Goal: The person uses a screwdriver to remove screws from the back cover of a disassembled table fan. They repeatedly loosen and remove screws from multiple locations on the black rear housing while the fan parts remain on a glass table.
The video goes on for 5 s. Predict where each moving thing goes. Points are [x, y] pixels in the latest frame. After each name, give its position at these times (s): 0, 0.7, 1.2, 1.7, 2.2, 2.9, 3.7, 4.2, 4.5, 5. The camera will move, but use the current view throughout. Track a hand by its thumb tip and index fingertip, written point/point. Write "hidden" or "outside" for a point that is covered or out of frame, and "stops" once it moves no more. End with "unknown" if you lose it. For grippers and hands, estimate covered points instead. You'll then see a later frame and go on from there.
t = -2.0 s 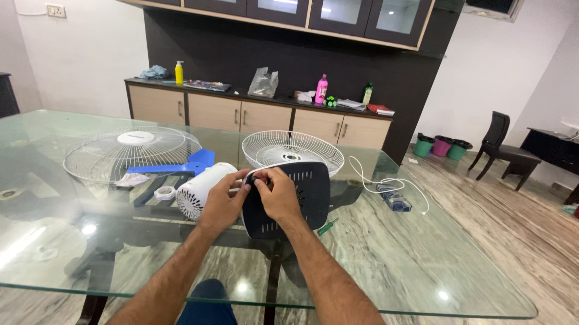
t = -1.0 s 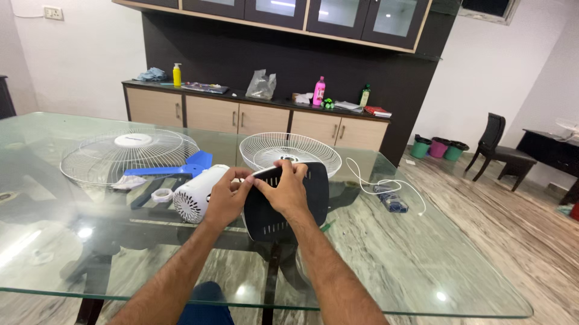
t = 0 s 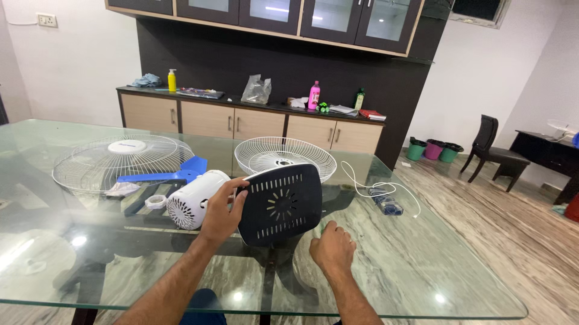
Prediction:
green-handled screwdriver: hidden [286, 204] [271, 197] [270, 196] [270, 192] [265, 191] [259, 190] [259, 196] stops
right hand: [317, 240]/[330, 229] [308, 203]/[302, 206] [280, 201]/[282, 203] [276, 199]/[279, 202] [267, 197]/[271, 193] [267, 191]/[276, 197] [262, 188]/[272, 195] [264, 197]/[273, 205] [263, 197]/[272, 206] [258, 197]/[267, 201]

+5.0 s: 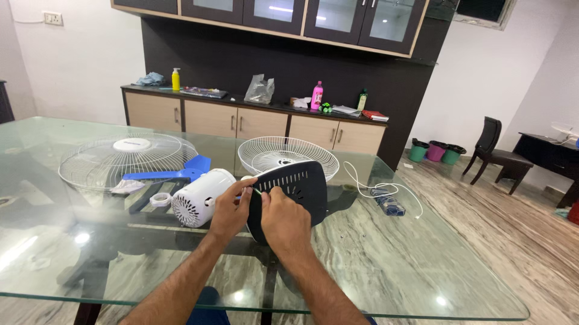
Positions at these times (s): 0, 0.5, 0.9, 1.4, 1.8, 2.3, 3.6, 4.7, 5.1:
green-handled screwdriver: [260, 193] [266, 198] [262, 192] [262, 195] [264, 199] [265, 195] [272, 193] [274, 197] [274, 204]
left hand: [250, 187]/[255, 178] [252, 188]/[256, 177] [255, 191]/[257, 177] [252, 189]/[256, 169] [255, 189]/[257, 173] [255, 190]/[257, 173] [265, 197]/[264, 175] [260, 198]/[261, 174] [257, 202]/[258, 177]
right hand: [263, 196]/[271, 200] [263, 205]/[270, 207] [261, 197]/[269, 204] [263, 199]/[272, 206] [263, 204]/[270, 198] [263, 198]/[271, 198] [276, 195]/[285, 204] [272, 203]/[278, 197] [273, 207]/[277, 201]

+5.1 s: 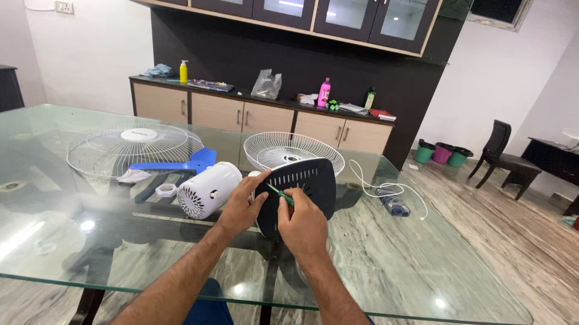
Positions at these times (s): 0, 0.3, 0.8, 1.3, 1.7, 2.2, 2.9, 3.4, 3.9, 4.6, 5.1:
green-handled screwdriver: [284, 197] [282, 196] [282, 197] [276, 192] [275, 191] [277, 199] [282, 196] [281, 197] [279, 194] [272, 190] [279, 189]
right hand: [283, 200]/[287, 194] [280, 199]/[284, 195] [281, 201]/[285, 197] [281, 200]/[280, 192] [280, 202]/[278, 194] [280, 206]/[279, 198] [282, 203]/[285, 197] [282, 204]/[284, 195] [282, 201]/[284, 191] [276, 191]/[282, 206] [277, 192]/[286, 192]

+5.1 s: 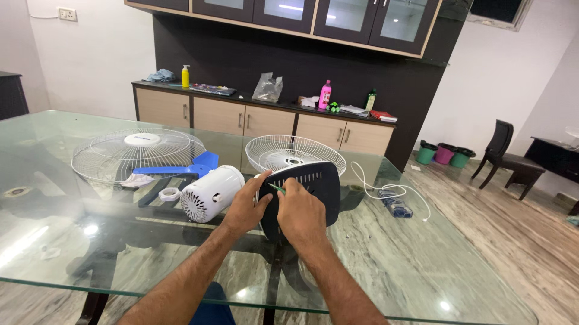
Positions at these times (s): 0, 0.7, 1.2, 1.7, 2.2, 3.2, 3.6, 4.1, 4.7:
table fan body with black base and white motor: [297, 200] [298, 200] [298, 199] [298, 203] [299, 200] [299, 198] [299, 197] [278, 193] [277, 200]
green-handled screwdriver: [280, 190] [276, 195] [273, 189] [273, 188] [272, 187] hidden hidden [338, 200] [367, 223]
left hand: [272, 197]/[271, 170] [272, 197]/[271, 169] [270, 197]/[270, 170] [274, 198]/[269, 169] [273, 198]/[266, 181] [268, 200]/[264, 182] [271, 205]/[264, 181] [253, 188]/[254, 160] [246, 179]/[253, 166]
right hand: [279, 193]/[287, 192] [275, 205]/[283, 197] [271, 196]/[281, 198] [278, 201]/[280, 193] [279, 196]/[280, 195] [271, 198]/[272, 194] [271, 194]/[274, 193] [334, 199]/[336, 194] [363, 220]/[364, 220]

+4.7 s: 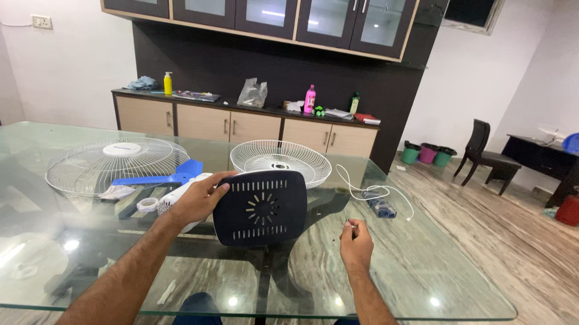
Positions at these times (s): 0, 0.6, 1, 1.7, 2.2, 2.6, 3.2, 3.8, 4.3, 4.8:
table fan body with black base and white motor: [260, 208] [262, 206] [253, 214] stops
green-handled screwdriver: [351, 226] [338, 226] [327, 221] [312, 220] [322, 218] [325, 214] [324, 219] [321, 186] [312, 192] [306, 190]
left hand: [228, 187]/[235, 174] [289, 191]/[288, 157] [281, 209]/[284, 175] [282, 213]/[285, 176] [283, 211]/[285, 176] [283, 212]/[285, 177] [292, 188]/[283, 179] stops
right hand: [347, 224]/[348, 223] [331, 224]/[337, 231] [325, 223]/[329, 223] [321, 226]/[317, 224] [322, 227]/[325, 225] [334, 222]/[328, 213] [335, 230]/[332, 225] [304, 188]/[307, 186] [299, 193]/[302, 189] [297, 192]/[303, 193]

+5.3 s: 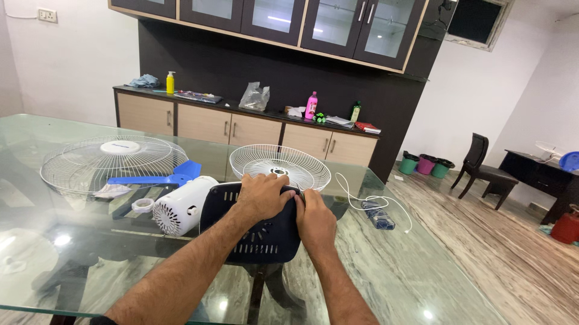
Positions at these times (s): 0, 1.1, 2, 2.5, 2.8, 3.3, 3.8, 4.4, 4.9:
green-handled screwdriver: [302, 197] [302, 199] [304, 201] [309, 203] [303, 200] [302, 201] [335, 220] [323, 223] [311, 219]
right hand: [297, 196]/[305, 197] [297, 200]/[303, 198] [298, 202]/[303, 199] [300, 200]/[306, 198] [298, 199]/[304, 197] [297, 201]/[302, 197] [330, 213]/[320, 219] [321, 224]/[322, 221] [306, 214]/[309, 209]

